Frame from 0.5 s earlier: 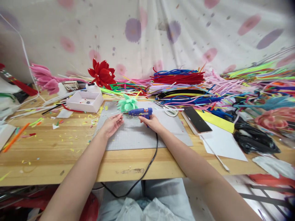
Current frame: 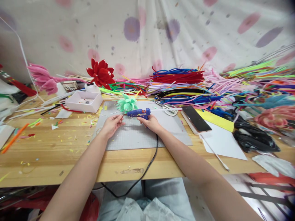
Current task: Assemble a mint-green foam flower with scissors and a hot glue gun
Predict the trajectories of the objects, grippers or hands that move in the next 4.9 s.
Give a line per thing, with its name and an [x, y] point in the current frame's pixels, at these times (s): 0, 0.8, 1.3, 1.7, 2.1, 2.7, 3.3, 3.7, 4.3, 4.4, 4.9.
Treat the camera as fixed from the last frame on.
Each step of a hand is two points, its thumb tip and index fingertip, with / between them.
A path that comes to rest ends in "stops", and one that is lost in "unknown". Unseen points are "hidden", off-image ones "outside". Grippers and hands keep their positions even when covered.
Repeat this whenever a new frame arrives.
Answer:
blue hot glue gun: [141, 113] [141, 113] [141, 113] [141, 114] [144, 111] [164, 103] [159, 108] stops
thin white stem: [119, 115] [119, 116] [118, 115] [118, 115] [119, 116] [119, 117] [114, 113] [120, 112] [119, 108] stops
left hand: [124, 116]/[123, 117] [124, 117]/[123, 117] [124, 117]/[122, 116] [123, 117]/[123, 117] [125, 117]/[124, 117] [126, 118]/[124, 118] [120, 111]/[118, 111] [123, 108]/[124, 108] [126, 103]/[125, 106] stops
right hand: [137, 117]/[141, 123] [137, 118]/[141, 123] [137, 118]/[141, 123] [137, 118]/[141, 123] [141, 114]/[141, 122] [160, 107]/[161, 110] [160, 118]/[166, 116] [139, 104]/[137, 104] [132, 103]/[126, 101] [132, 104]/[125, 101] [132, 105]/[125, 100]

